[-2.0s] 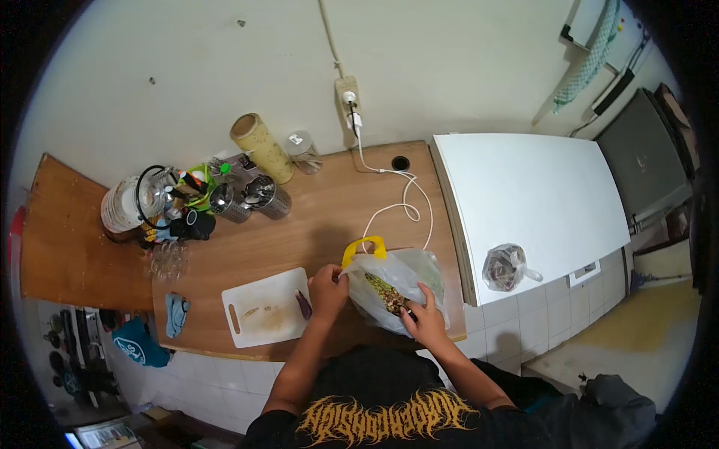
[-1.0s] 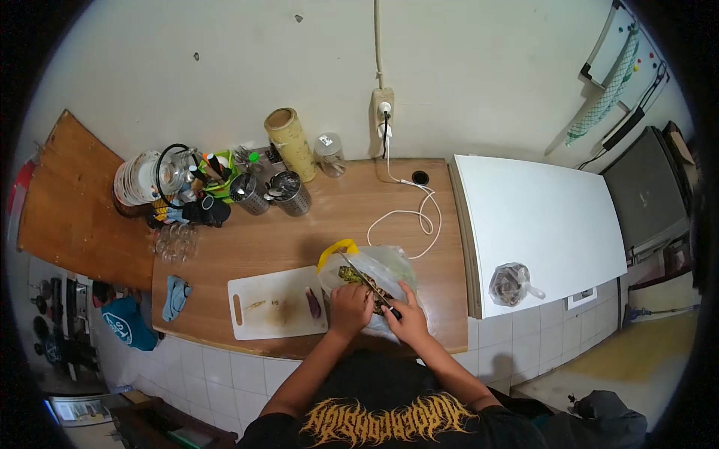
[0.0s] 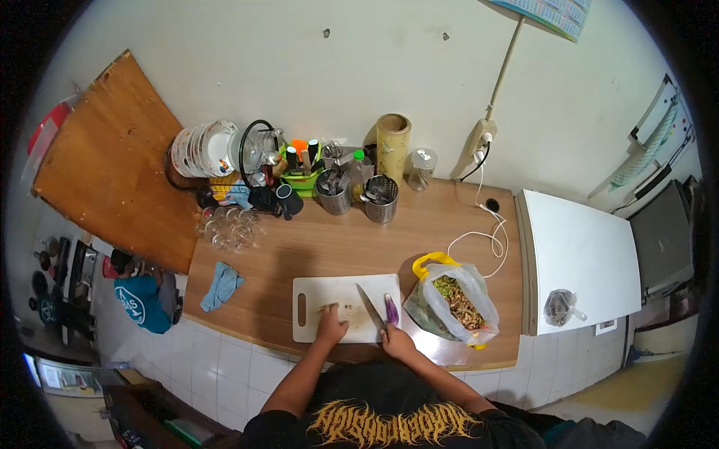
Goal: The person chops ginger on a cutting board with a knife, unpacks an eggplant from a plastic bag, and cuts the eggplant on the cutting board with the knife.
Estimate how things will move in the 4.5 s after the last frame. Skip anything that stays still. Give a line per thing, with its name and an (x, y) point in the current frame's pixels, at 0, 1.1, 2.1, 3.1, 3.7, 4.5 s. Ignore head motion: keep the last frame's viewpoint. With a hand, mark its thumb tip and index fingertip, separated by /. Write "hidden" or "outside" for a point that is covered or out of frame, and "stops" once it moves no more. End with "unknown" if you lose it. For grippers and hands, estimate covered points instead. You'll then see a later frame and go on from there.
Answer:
kitchen knife with black handle: (373, 311) (375, 311) (481, 303) (381, 331) (385, 339) (413, 348)
chopped ginger bits: (347, 308) (367, 307) hidden hidden hidden hidden
left hand: (346, 321)/(337, 304) (368, 311)/(365, 306) (477, 298)/(473, 294) (345, 329)/(342, 323) (345, 319)/(347, 315) (353, 321)/(354, 314)
right hand: (382, 331)/(389, 331) (387, 336)/(392, 335) (491, 326)/(492, 322) (398, 346)/(402, 343) (397, 358)/(401, 350) (428, 366)/(431, 358)

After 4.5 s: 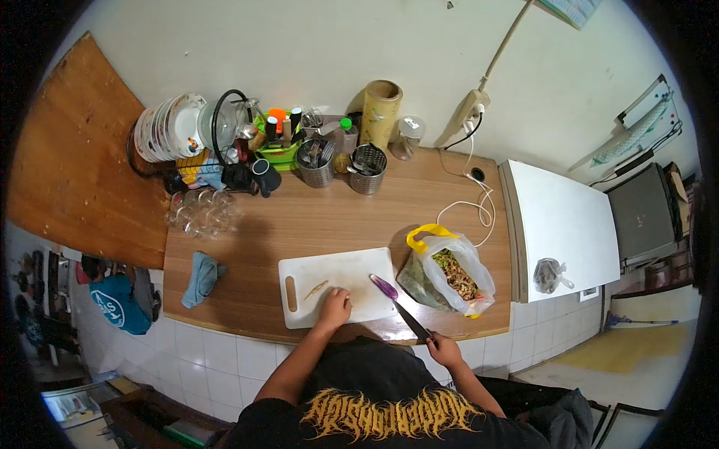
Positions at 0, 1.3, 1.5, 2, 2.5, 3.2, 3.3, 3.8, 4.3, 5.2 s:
kitchen knife with black handle: (412, 323) (353, 299) (353, 300) (359, 295) (470, 261) (475, 260) (474, 261) (442, 272) (379, 298) (354, 288)
thin piece of ginger: (316, 288) (316, 288) (316, 288) (316, 288) (316, 288) (316, 288) (316, 288) (316, 288) (318, 287) (345, 295)
left hand: (348, 301)/(349, 294) (346, 305)/(346, 303) (349, 306)/(351, 305) (355, 304)/(356, 300) (466, 279)/(461, 269) (463, 272)/(460, 267) (447, 274)/(443, 270) (397, 287)/(385, 295) (319, 292)/(313, 285) (338, 299)/(339, 297)
right hand: (429, 341)/(430, 332) (363, 318)/(368, 321) (362, 318)/(367, 320) (378, 315)/(381, 313) (486, 287)/(488, 290) (490, 283)/(492, 282) (488, 283)/(489, 282) (462, 295)/(461, 293) (397, 322)/(400, 318) (353, 318)/(359, 312)

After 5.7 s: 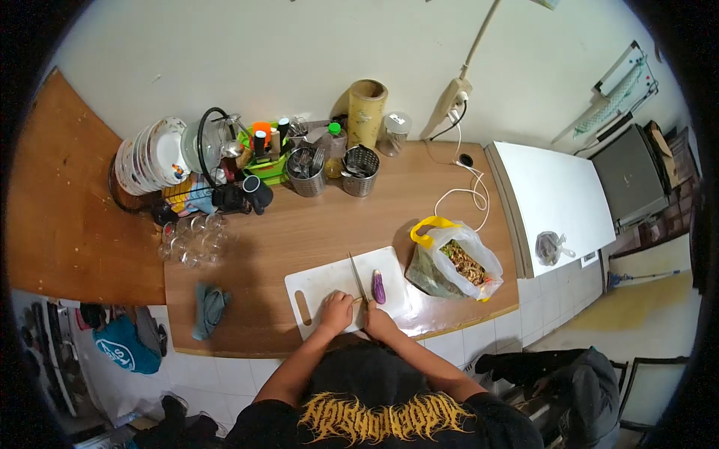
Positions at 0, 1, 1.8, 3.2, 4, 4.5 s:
kitchen knife with black handle: (361, 285) (351, 287) (344, 286) (340, 294) (337, 297) (349, 292)
left hand: (351, 304)/(351, 302) (353, 305)/(352, 302) (351, 309)/(352, 306) (343, 309)/(341, 304) stops
right hand: (366, 313)/(371, 307) (358, 315)/(363, 304) (355, 315)/(359, 305) (348, 319)/(356, 309) (346, 327)/(352, 318) (361, 314)/(366, 308)

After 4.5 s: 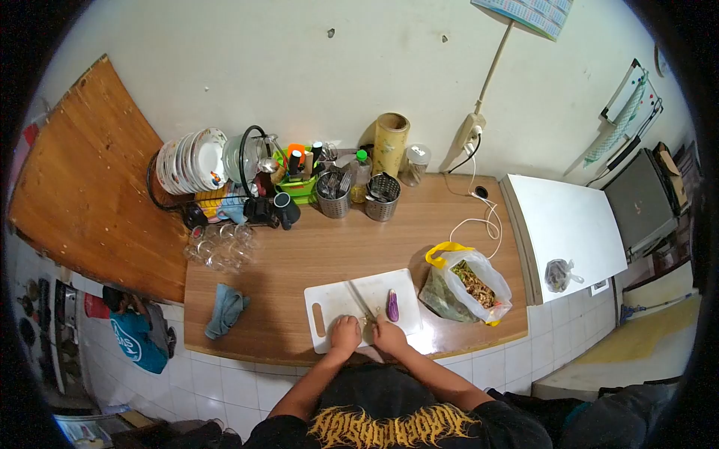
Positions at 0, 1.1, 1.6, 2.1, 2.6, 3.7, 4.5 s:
kitchen knife with black handle: (364, 306) (370, 314) (409, 293) (489, 278) (488, 278) (402, 312) (446, 313)
thin piece of ginger: (365, 321) (366, 320) (402, 296) (485, 275) hidden hidden hidden
left hand: (357, 324)/(355, 324) (367, 318)/(363, 314) (403, 297)/(398, 293) (489, 280)/(484, 271) (474, 278)/(471, 277) (369, 320)/(366, 319) (481, 280)/(477, 271)
right hand: (374, 327)/(379, 322) (381, 336)/(386, 332) (425, 319)/(429, 315) (501, 298)/(504, 298) (501, 295)/(502, 294) (420, 331)/(423, 326) (463, 328)/(463, 322)

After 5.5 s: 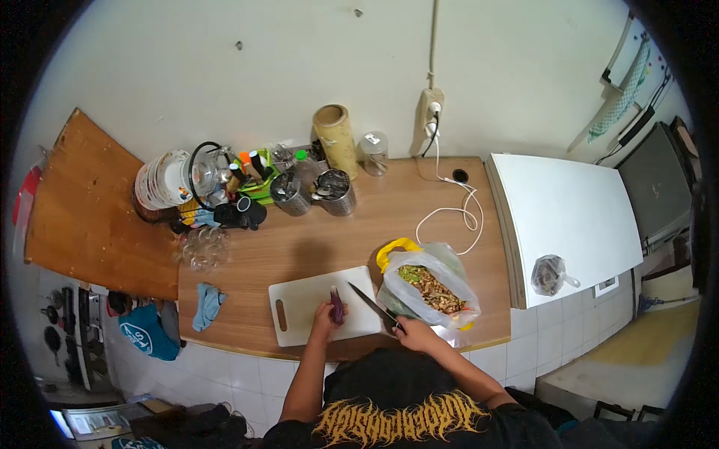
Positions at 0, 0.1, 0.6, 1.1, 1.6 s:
kitchen knife with black handle: (375, 308) (365, 305) (312, 286) (296, 288) (292, 293)
small purple eggplant: (337, 306) (329, 310) (304, 312) (285, 309) (271, 314)
left hand: (334, 302)/(338, 300) (325, 303)/(331, 301) (300, 308)/(309, 304) (284, 311)/(290, 305) (274, 320)/(274, 312)
right hand: (394, 329)/(398, 324) (383, 327)/(388, 322) (318, 317)/(325, 314) (302, 325)/(307, 322) (295, 334)/(302, 332)

